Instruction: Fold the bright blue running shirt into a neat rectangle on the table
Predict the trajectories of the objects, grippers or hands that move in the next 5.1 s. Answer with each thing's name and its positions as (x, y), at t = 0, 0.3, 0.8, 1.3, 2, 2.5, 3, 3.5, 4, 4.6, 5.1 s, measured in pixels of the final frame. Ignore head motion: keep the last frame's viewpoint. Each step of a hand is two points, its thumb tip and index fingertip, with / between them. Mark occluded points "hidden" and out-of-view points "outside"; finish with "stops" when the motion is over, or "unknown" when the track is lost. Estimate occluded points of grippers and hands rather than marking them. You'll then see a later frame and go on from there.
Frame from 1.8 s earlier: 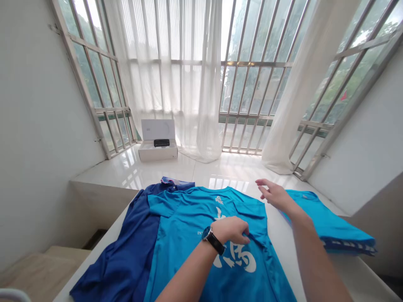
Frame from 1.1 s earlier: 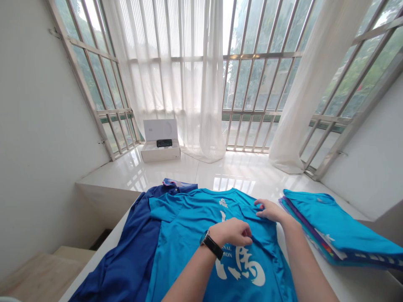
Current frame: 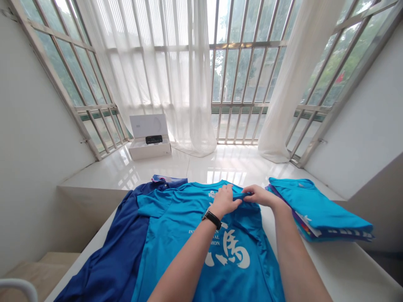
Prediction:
left hand: (241, 201)/(233, 188) (240, 198)/(238, 202) (235, 192)/(233, 198) (226, 193)/(228, 197) (233, 206)/(228, 199) (230, 206)/(227, 197) (228, 206)/(226, 197) (227, 199)/(223, 192) (234, 202)/(234, 196) (231, 205)/(234, 202) (230, 201)/(230, 200)
right hand: (245, 200)/(242, 199) (246, 199)/(244, 199) (253, 196)/(250, 196) (250, 189)/(250, 192) stops

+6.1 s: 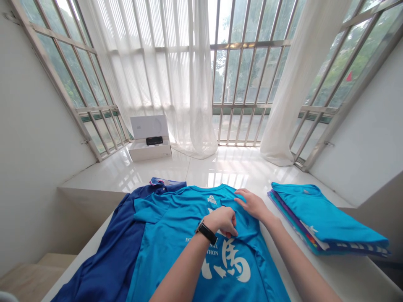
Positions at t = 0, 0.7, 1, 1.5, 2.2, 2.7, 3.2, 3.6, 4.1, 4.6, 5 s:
left hand: (237, 238)/(236, 229) (236, 238)/(235, 233) (234, 237)/(232, 232) (230, 238)/(228, 234) (235, 215)/(234, 213) (230, 210)/(226, 207) (229, 213)/(230, 199) (229, 212)/(229, 201) (229, 209)/(230, 200) (229, 208)/(227, 198) (230, 214)/(228, 202)
right hand: (238, 197)/(235, 194) (232, 201)/(231, 202) (233, 196)/(231, 197) (234, 196)/(233, 196) (233, 197)/(232, 196) (248, 198)/(250, 200) (251, 196)/(250, 197) stops

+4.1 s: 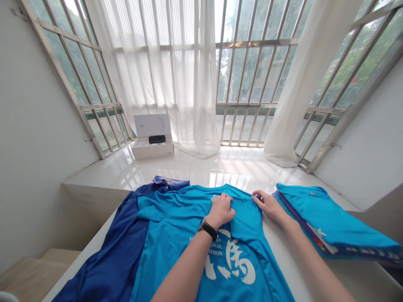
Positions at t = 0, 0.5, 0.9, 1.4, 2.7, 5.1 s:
bright blue running shirt with white print: (208, 245) (208, 245) (207, 245) (207, 247) (205, 260) (208, 258)
left hand: (233, 209)/(234, 201) (233, 208)/(231, 198) (234, 215)/(232, 202) (235, 213)/(229, 203) (159, 204)/(150, 200) (159, 196)/(157, 193)
right hand: (253, 197)/(252, 197) (255, 196)/(253, 196) (255, 195)/(253, 196) (256, 188)/(253, 186) (235, 209)/(239, 198) (236, 210)/(239, 200)

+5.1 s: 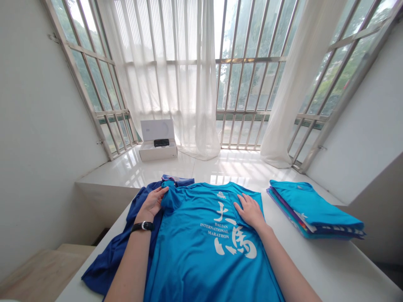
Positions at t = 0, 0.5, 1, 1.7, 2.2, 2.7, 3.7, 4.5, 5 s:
left hand: (170, 189)/(168, 186) (160, 187)/(160, 188) (159, 184)/(160, 185) (179, 186)/(178, 185) (179, 197)/(187, 189) (181, 186)/(182, 186) (180, 185)/(182, 182) (179, 184)/(179, 180) (185, 221)/(184, 214)
right hand: (235, 203)/(238, 195) (235, 203)/(238, 195) (236, 203)/(238, 195) (235, 203)/(238, 195) (202, 195)/(205, 198) (202, 194)/(204, 196) (204, 190)/(204, 192) stops

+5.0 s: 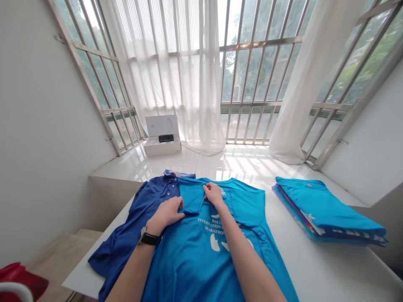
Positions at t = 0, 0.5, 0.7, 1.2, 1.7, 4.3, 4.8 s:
bright blue running shirt with white print: (217, 237) (219, 240) (220, 239) (219, 241) (217, 246) (223, 243) (223, 241)
left hand: (183, 215)/(183, 209) (170, 232)/(173, 222) (164, 243)/(165, 236) (152, 301)/(146, 276) (150, 301)/(147, 276) unknown
right hand: (204, 186)/(203, 189) (205, 184)/(204, 185) (206, 184)/(204, 184) (206, 184)/(205, 184) (179, 235)/(165, 221) (195, 200)/(194, 200) (204, 190)/(210, 186)

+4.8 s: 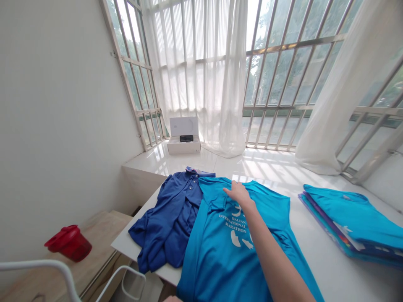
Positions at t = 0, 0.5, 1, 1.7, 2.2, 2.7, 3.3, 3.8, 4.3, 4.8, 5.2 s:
bright blue running shirt with white print: (242, 240) (243, 241) (245, 238) (244, 228) stops

